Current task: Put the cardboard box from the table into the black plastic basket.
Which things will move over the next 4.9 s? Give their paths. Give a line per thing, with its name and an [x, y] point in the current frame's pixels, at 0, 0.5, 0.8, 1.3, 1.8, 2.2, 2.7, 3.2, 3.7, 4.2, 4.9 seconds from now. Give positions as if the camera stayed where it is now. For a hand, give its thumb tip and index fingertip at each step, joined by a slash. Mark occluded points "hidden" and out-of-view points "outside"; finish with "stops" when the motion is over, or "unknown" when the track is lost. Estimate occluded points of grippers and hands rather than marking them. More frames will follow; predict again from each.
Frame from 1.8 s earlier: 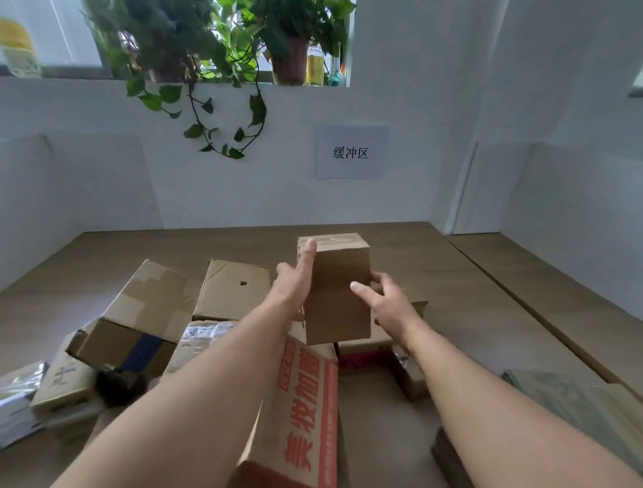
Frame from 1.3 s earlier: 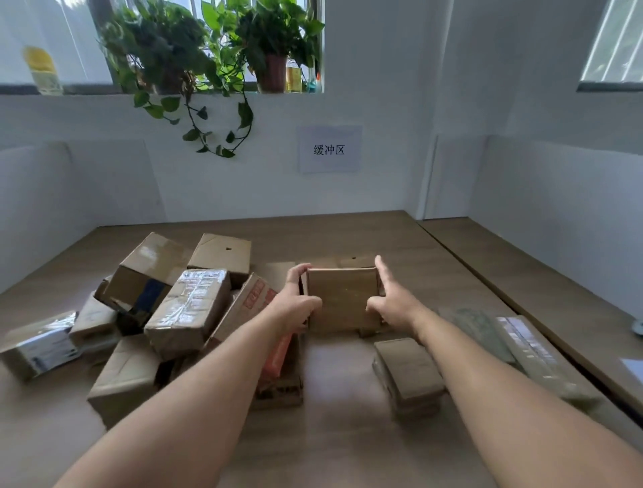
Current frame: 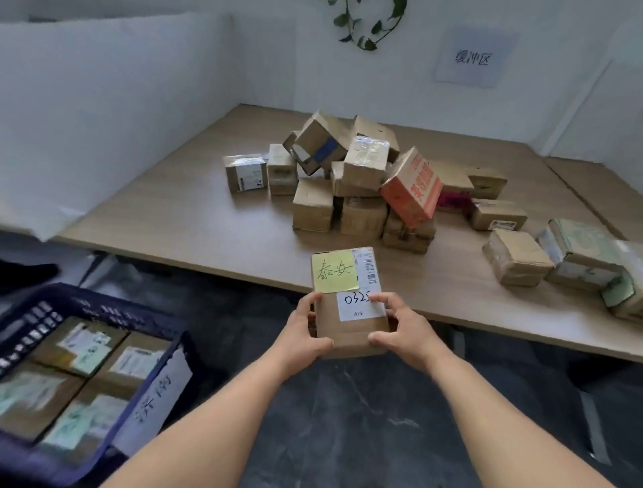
small cardboard box with yellow note and 0325 label: [350, 301] [206, 324] [119, 368] outside outside outside outside outside stops
left hand: [332, 341]/[321, 290] [188, 377]/[159, 329] [109, 429]/[61, 389] outside outside outside outside outside [103, 309]/[92, 287] [290, 253]/[279, 232] [393, 221]/[383, 205]
right hand: [368, 337]/[366, 296] [224, 353]/[211, 313] [142, 380]/[119, 352] outside outside outside outside outside [127, 297]/[141, 281] [309, 250]/[318, 238] [416, 221]/[426, 220]

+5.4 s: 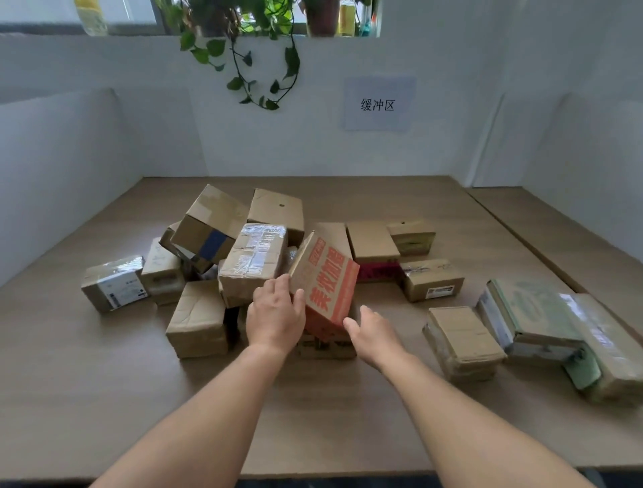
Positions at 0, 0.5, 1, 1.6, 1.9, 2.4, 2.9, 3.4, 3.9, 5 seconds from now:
cardboard box with red print and green note: [323, 285] [324, 328] [268, 380] [183, 408] [102, 458] outside outside outside outside outside
left hand: [300, 284]/[284, 268] [301, 340]/[294, 322] [231, 379]/[227, 386] outside/[137, 476] outside outside unknown
right hand: [346, 316]/[355, 322] [358, 338]/[360, 320] [304, 346]/[305, 363] [220, 425]/[213, 411] outside/[111, 459] outside outside unknown

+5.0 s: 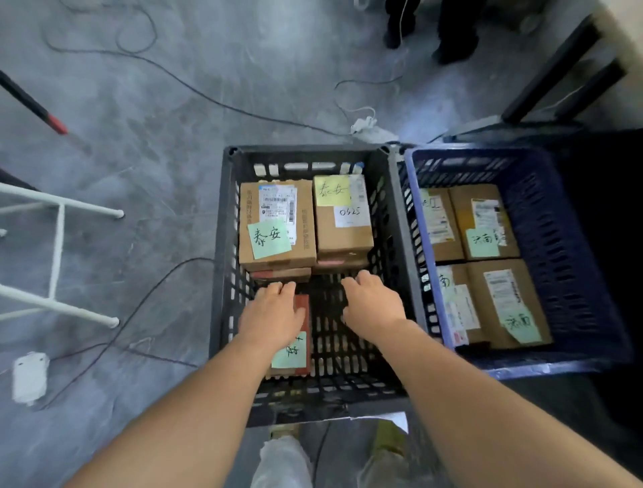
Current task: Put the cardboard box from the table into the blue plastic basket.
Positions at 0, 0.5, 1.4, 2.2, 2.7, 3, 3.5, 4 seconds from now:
left hand: [303, 302]/[293, 276] [550, 232]/[529, 179] unknown
right hand: [348, 304]/[346, 284] [588, 264]/[599, 235] unknown

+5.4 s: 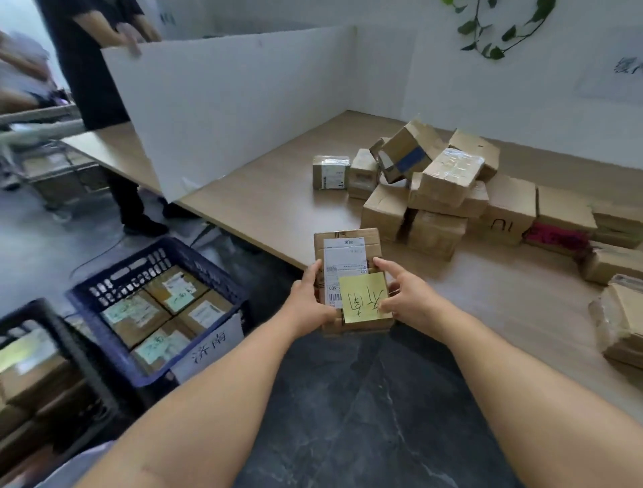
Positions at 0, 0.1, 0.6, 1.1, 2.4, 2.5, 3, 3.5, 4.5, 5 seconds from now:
taped cardboard box with black print and yellow note: [353, 281] [317, 282] [166, 275] [129, 285] [118, 307] stops
left hand: [340, 315]/[321, 257] [303, 314]/[283, 260] [144, 307]/[123, 263] [115, 307]/[88, 282] [108, 292]/[99, 287] [116, 282]/[103, 279] [158, 246]/[149, 238] [274, 209]/[264, 184] [572, 269]/[552, 238] outside
right hand: [379, 309]/[371, 260] [341, 307]/[333, 259] [183, 285]/[175, 247] [146, 284]/[135, 259] [142, 277]/[135, 274] [144, 268]/[142, 269] [174, 237]/[178, 217] [296, 211]/[307, 182] [605, 272]/[620, 253] outside

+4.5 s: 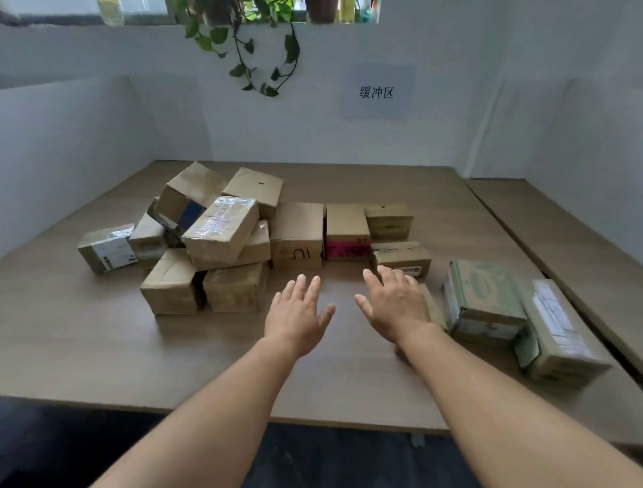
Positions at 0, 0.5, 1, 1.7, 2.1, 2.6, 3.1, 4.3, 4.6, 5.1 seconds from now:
cardboard box with green print and yellow note: [483, 299] [483, 299] [478, 292] [472, 248] [402, 237] [304, 318] [190, 362] outside outside outside
left hand: [332, 301]/[315, 272] [430, 297]/[418, 270] [473, 291]/[466, 277] [459, 212]/[445, 233] [379, 227]/[359, 198] [282, 314]/[274, 310] [165, 409]/[152, 341] outside outside outside
right hand: [357, 294]/[367, 268] [453, 299]/[466, 284] [497, 298]/[519, 292] [493, 237]/[496, 247] [430, 228]/[430, 228] [320, 306]/[324, 304] [213, 391]/[204, 330] outside outside outside

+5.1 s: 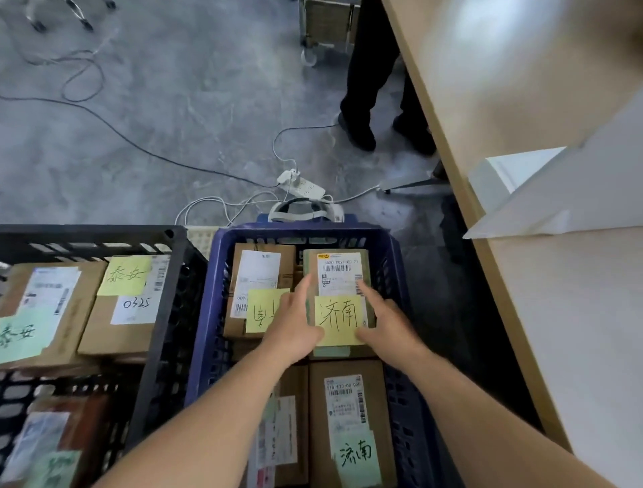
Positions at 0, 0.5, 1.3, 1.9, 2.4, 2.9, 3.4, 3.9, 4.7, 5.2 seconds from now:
cardboard box with green print and yellow note: [339, 301] [343, 302] [334, 308] [342, 282] [338, 271] [335, 268] [332, 275] [332, 275] hidden hidden
left hand: [319, 331]/[310, 266] [314, 317]/[311, 278] [328, 347]/[315, 329] [317, 321]/[311, 288] [305, 292]/[302, 252] [305, 286]/[300, 251] [390, 359]/[379, 290] unknown
right hand: [358, 329]/[360, 275] [351, 324]/[379, 289] [354, 308]/[365, 279] [381, 289]/[390, 267] [367, 280]/[369, 273] [362, 290]/[366, 267] [442, 382]/[474, 324] unknown

